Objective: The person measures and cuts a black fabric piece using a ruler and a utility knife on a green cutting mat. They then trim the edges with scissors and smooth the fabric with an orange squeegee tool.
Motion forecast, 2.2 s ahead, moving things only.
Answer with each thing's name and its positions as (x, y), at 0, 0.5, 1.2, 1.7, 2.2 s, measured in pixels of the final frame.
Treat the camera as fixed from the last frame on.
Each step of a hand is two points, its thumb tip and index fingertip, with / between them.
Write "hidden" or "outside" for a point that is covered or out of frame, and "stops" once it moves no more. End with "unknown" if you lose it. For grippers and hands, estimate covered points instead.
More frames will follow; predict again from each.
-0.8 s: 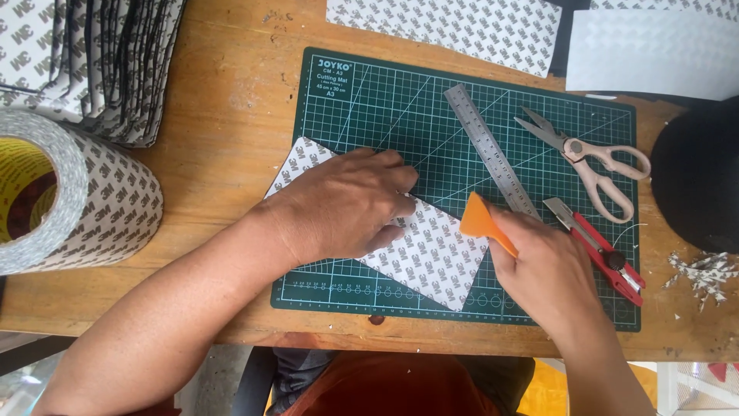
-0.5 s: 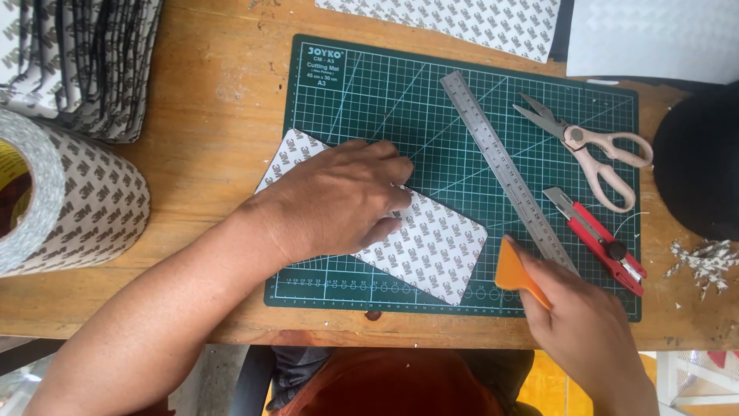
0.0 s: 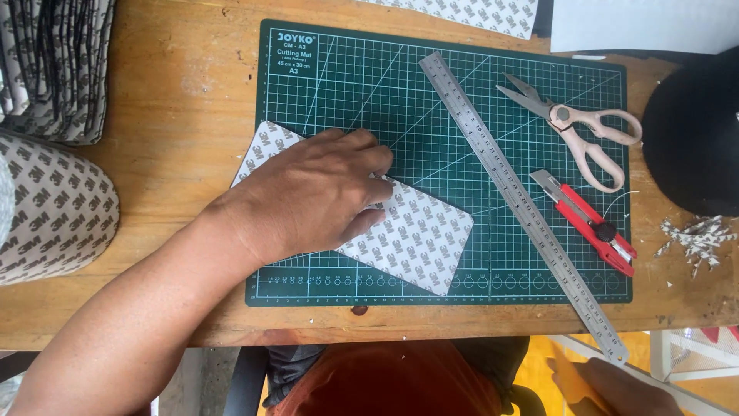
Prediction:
orange squeegee: (574, 382) (501, 299) (452, 281) (504, 259) (441, 196)
fabric piece with white 3M backing: (353, 207) (353, 207) (352, 208) (343, 228) (341, 227)
left hand: (379, 221)/(369, 207) (380, 223)/(381, 190) (378, 230)/(381, 205) (378, 221)/(360, 199) (397, 231)/(397, 197)
right hand: (552, 406)/(558, 385) (518, 325)/(513, 280) (479, 311)/(453, 269) (517, 298)/(511, 250) (453, 231)/(447, 191)

